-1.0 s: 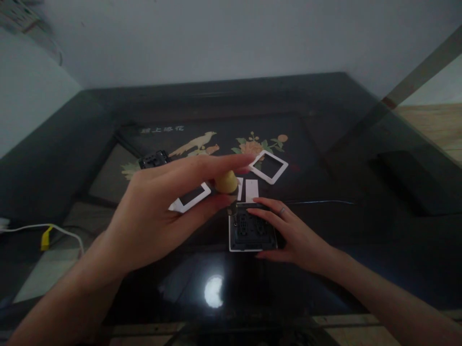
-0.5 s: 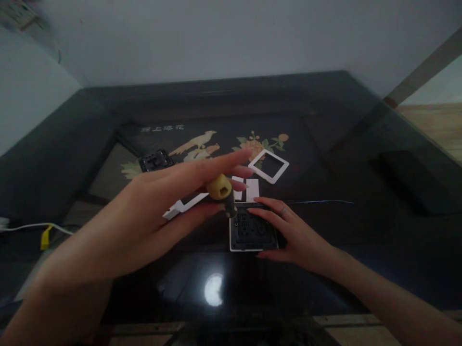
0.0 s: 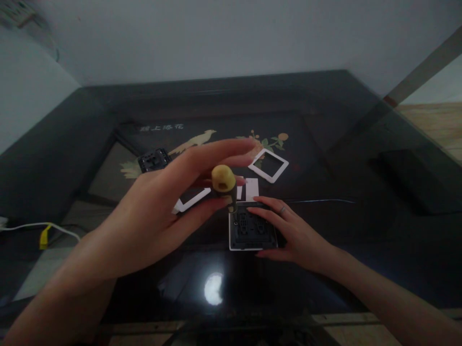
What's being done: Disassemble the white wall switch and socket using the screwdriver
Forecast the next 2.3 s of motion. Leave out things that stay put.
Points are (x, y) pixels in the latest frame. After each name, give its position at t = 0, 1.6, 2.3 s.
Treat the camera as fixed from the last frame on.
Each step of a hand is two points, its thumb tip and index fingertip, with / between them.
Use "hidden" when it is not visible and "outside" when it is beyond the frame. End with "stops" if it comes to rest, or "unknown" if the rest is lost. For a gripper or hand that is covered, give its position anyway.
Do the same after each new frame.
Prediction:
yellow and black screwdriver: (224, 185) (223, 195) (225, 189)
left hand: (225, 198)/(248, 151) (234, 204)/(244, 182) (219, 204)/(250, 162)

